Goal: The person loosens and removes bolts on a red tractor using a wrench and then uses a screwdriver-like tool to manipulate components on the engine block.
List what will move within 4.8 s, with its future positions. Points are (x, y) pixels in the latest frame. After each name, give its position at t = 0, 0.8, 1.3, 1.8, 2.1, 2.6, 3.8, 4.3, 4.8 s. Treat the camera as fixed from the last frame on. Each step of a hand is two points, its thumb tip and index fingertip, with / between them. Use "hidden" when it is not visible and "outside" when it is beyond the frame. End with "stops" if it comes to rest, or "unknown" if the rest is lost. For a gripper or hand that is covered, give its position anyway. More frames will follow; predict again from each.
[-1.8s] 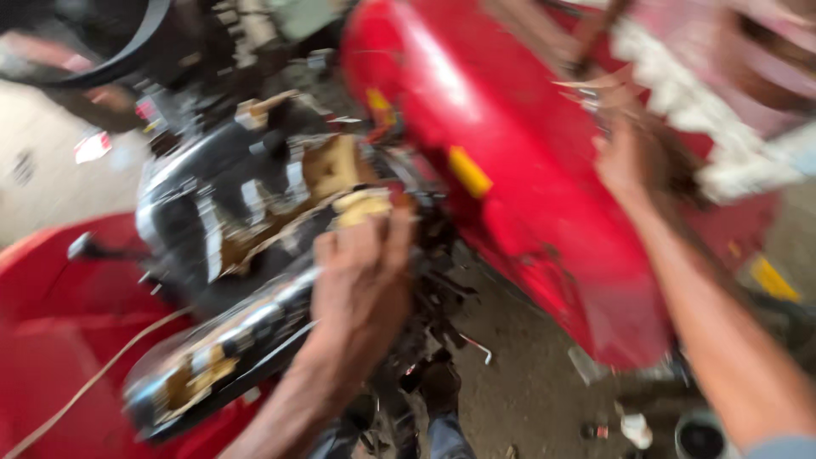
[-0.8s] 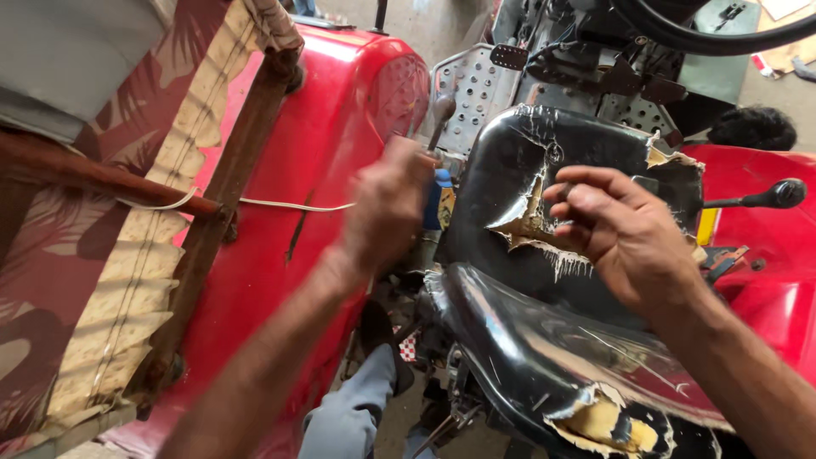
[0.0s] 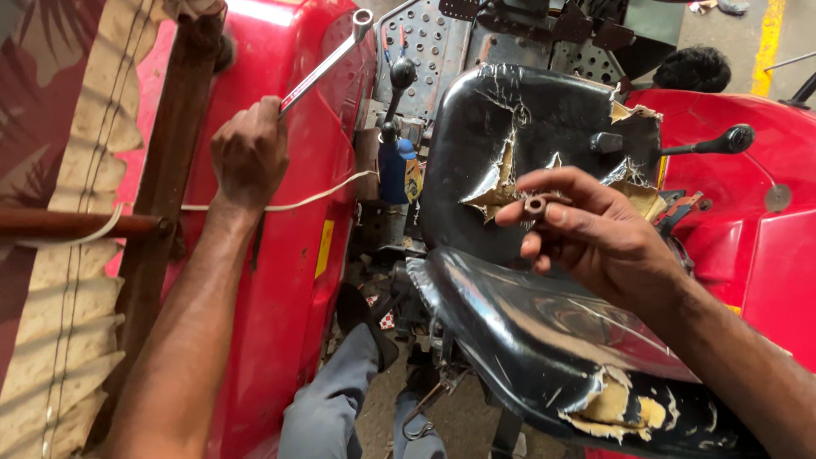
silver double-ended ring wrench: (319, 69) (323, 87) (295, 77) (299, 63) (287, 56) (258, 42) (266, 46) (261, 72) (258, 91)
left hand: (279, 110)/(275, 118) (285, 118)/(280, 131) (272, 112)/(266, 116) (267, 111)/(262, 112) (268, 115)/(265, 118) (218, 99)/(212, 84) (216, 99)/(188, 58) (218, 99)/(208, 75) (209, 101)/(208, 79)
right hand: (556, 207)/(527, 190) (555, 197)/(535, 215) (419, 198)/(414, 192) (390, 84)/(402, 72) (294, 59)/(273, 49) (272, 42)/(277, 56) (255, 43)/(274, 54) (254, 62)/(267, 87) (252, 79)/(255, 92)

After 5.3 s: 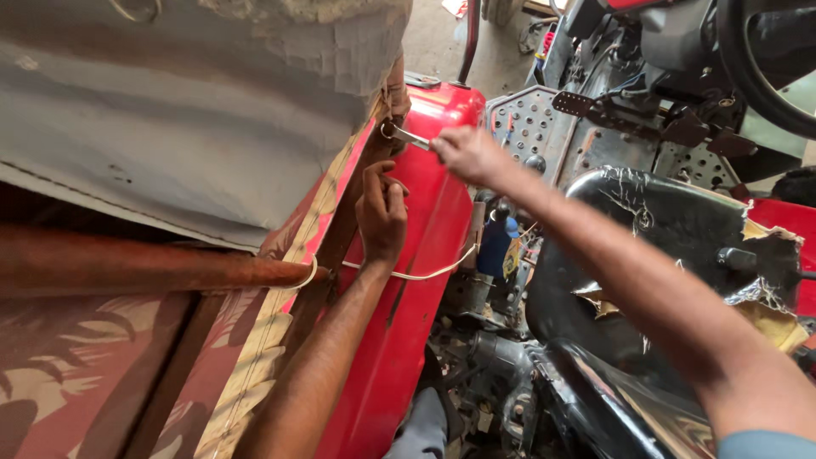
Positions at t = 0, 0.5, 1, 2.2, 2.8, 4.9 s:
silver double-ended ring wrench: (444, 149) (465, 127) (450, 163) (462, 143) (459, 149) hidden
left hand: (391, 185)/(393, 167) (388, 187)/(393, 170) (390, 186)/(394, 165) (393, 190)/(396, 170) (391, 190)/(395, 166) (462, 388)/(456, 357)
right hand: (433, 141)/(436, 150) (431, 131)/(446, 131) (431, 151)/(439, 152) (425, 145)/(439, 111) (431, 120)/(447, 107) outside

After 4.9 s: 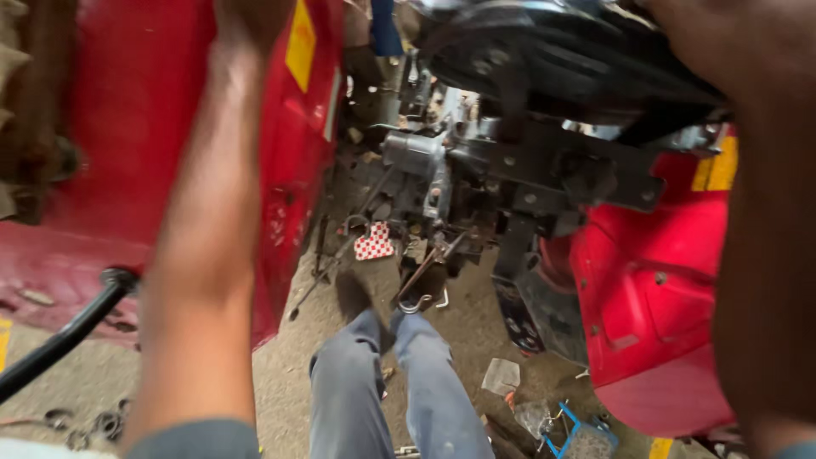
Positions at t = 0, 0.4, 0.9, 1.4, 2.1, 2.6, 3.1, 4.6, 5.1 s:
silver double-ended ring wrench: hidden hidden hidden (547, 369) (582, 299) (519, 371) (451, 437) outside outside
left hand: (295, 11)/outside (540, 333)/(551, 337) (514, 359)/(522, 355) (514, 293)/(537, 275) (543, 310)/(565, 294) (484, 366)/(498, 353) (436, 431)/(425, 439) outside outside
right hand: outside/(651, 20) (659, 81)/(650, 92) (564, 319)/(562, 309) (536, 374)/(538, 358) (539, 293)/(554, 292) (540, 371)/(529, 352) (460, 443)/(464, 432) outside outside

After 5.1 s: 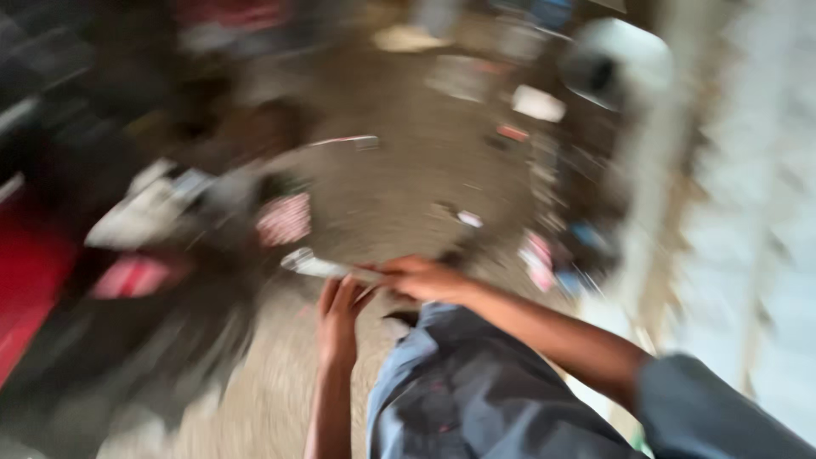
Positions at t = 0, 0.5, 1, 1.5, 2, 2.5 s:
silver double-ended ring wrench: (351, 272) (505, 280) (629, 244) (662, 144) (613, 144) (585, 161)
left hand: (346, 280)/(357, 269) (493, 287)/(502, 277) (597, 234)/(599, 234) (679, 138)/(674, 151) (621, 145)/(620, 154) (591, 165)/(589, 172)
right hand: (382, 278)/(371, 279) (507, 296)/(497, 290) (629, 247)/(623, 245) (669, 165)/(662, 168) (627, 190)/(623, 194) (603, 207)/(599, 210)

